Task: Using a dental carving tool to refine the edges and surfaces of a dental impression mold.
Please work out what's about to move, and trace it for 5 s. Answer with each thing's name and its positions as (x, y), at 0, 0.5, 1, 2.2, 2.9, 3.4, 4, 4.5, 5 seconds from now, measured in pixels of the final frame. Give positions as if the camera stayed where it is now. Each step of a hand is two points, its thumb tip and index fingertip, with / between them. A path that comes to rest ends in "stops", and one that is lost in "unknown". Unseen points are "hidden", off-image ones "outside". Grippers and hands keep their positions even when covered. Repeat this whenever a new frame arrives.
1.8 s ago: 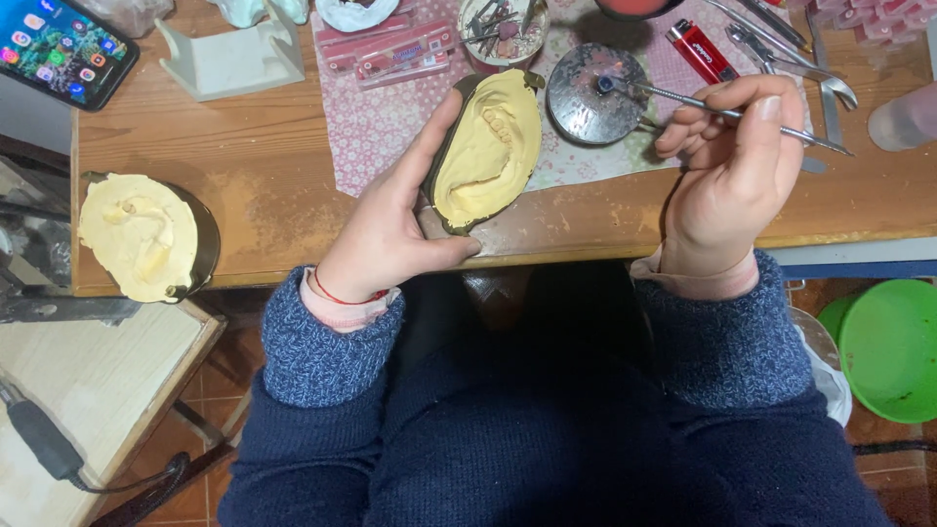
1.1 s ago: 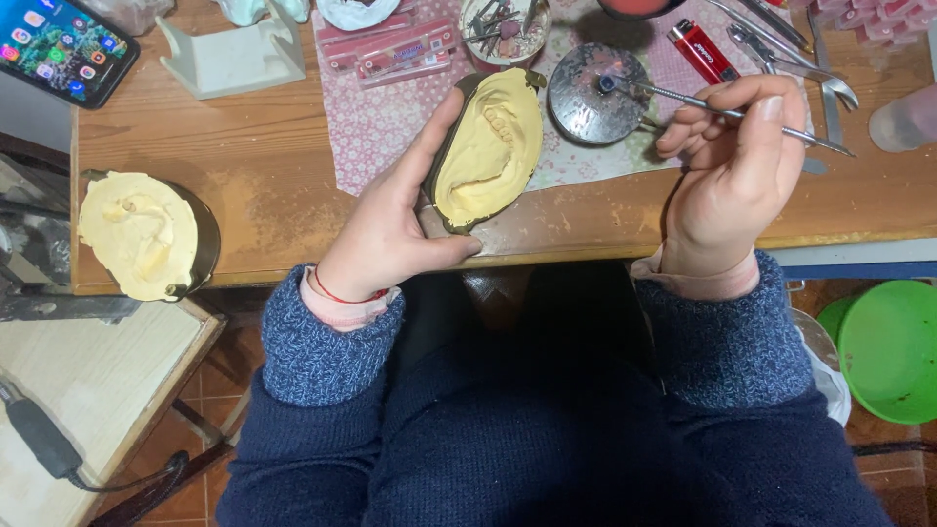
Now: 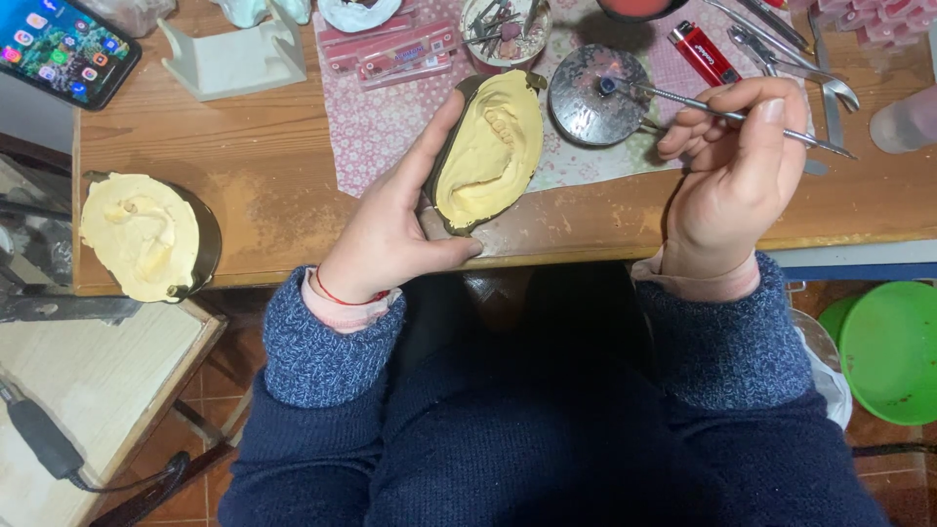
metal dental carving tool: (738, 119) (739, 117) (743, 118) (605, 197) (587, 192) (567, 160) (560, 173) (563, 166) (577, 142)
left hand: (472, 249)/(458, 93) (472, 248)/(458, 93) (475, 246)/(454, 95) (477, 239)/(447, 112) (479, 244)/(447, 119) (481, 246)/(443, 110) stops
right hand: (784, 108)/(731, 112) (784, 104)/(730, 112) (791, 112)/(733, 112) (609, 193)/(596, 191) (570, 164)/(571, 186) (526, 140)/(552, 170) (523, 165)/(522, 186) (532, 156)/(524, 170) (538, 127)/(538, 158)

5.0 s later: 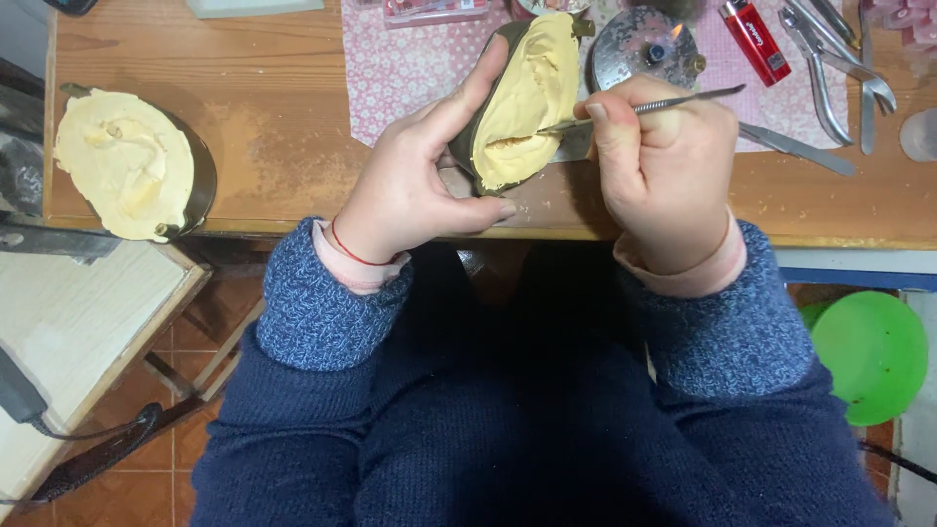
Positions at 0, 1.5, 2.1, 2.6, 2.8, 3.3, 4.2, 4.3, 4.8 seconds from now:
metal dental carving tool: (637, 110) (657, 160) (661, 147) (633, 192) (627, 200) (621, 210) (682, 196) (723, 196) (792, 107)
left hand: (506, 208)/(493, 59) (503, 210)/(500, 58) (500, 208)/(499, 58) (492, 210)/(503, 67) (491, 207)/(503, 68) (491, 210)/(507, 69) (485, 210)/(498, 70) (482, 207)/(494, 69) (498, 218)/(491, 26)
right hand: (600, 88)/(588, 123) (647, 138)/(613, 149) (650, 126)/(617, 143) (618, 185)/(594, 169) (613, 198)/(592, 183) (608, 207)/(592, 195) (671, 172)/(656, 173) (702, 173)/(679, 172) (813, 92)/(781, 96)

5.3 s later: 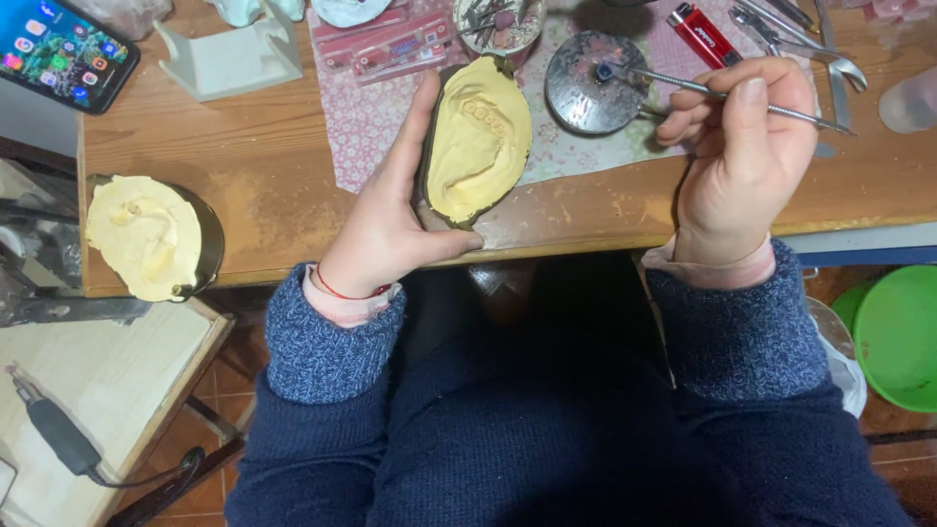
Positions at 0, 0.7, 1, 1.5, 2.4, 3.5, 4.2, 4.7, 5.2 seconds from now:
right hand: (756, 86)/(724, 105) (789, 87)/(730, 90) (789, 87)/(730, 90) (786, 87)/(727, 94) stops

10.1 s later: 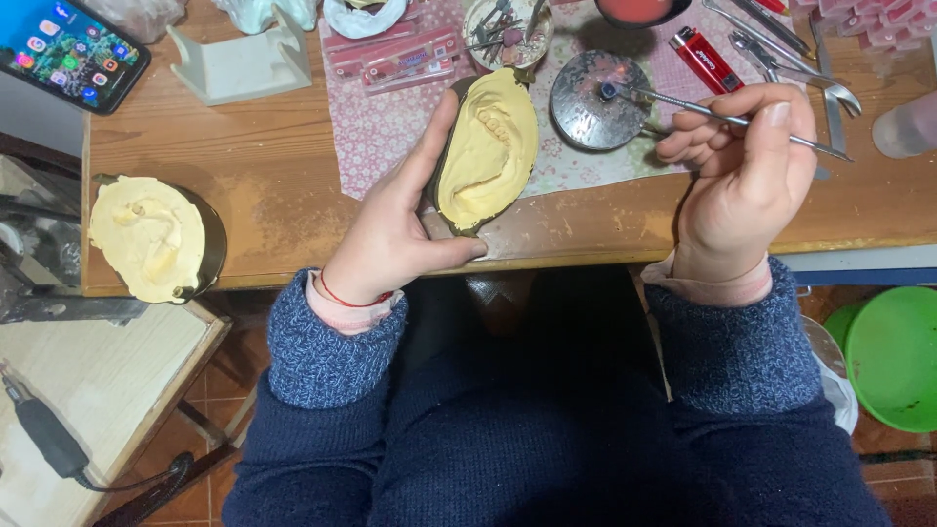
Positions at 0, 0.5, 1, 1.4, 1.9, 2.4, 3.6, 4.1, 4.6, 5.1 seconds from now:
metal dental carving tool: (739, 123) (738, 121) (739, 120) (740, 120) (741, 121) (605, 207) (584, 186) (568, 172) stops
left hand: (478, 248)/(452, 90) (479, 248)/(450, 90) (479, 249)/(450, 91) (477, 249)/(451, 92) (478, 249)/(452, 93) (475, 250)/(443, 108) (482, 250)/(442, 114) (481, 248)/(435, 113) (482, 248)/(430, 114) (483, 244)/(435, 105)
right hand: (789, 108)/(730, 115) (790, 110)/(733, 114) (791, 108)/(732, 115) (789, 108)/(733, 115) (792, 112)/(732, 125) (624, 213)/(606, 202) (567, 158)/(571, 187) (536, 151)/(558, 184) (538, 158)/(535, 187) (552, 154)/(532, 166)

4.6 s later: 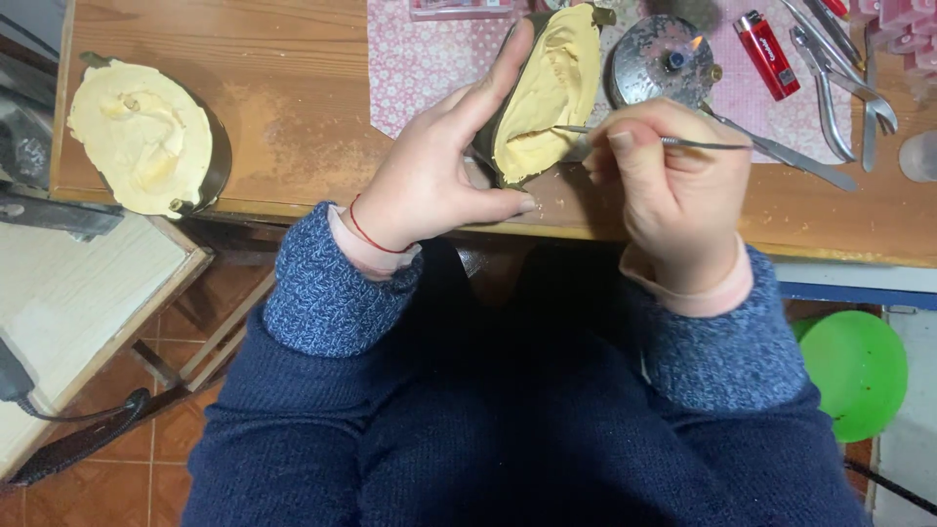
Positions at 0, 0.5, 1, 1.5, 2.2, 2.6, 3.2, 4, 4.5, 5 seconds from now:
metal dental carving tool: (650, 139) (657, 136) (659, 149) (670, 161) (671, 162) (675, 155) (626, 214) (681, 232) (708, 195) (683, 202)
left hand: (523, 206)/(516, 39) (524, 202)/(517, 32) (518, 197)/(514, 32) (509, 197)/(515, 30) stops
right hand: (619, 116)/(599, 149) (638, 114)/(608, 124) (645, 122)/(625, 130) (677, 147)/(643, 151) (675, 150)/(646, 155) (675, 137)/(652, 151) (614, 211)/(607, 196) (684, 229)/(661, 222) (734, 195)/(695, 179) (675, 200)/(676, 188)

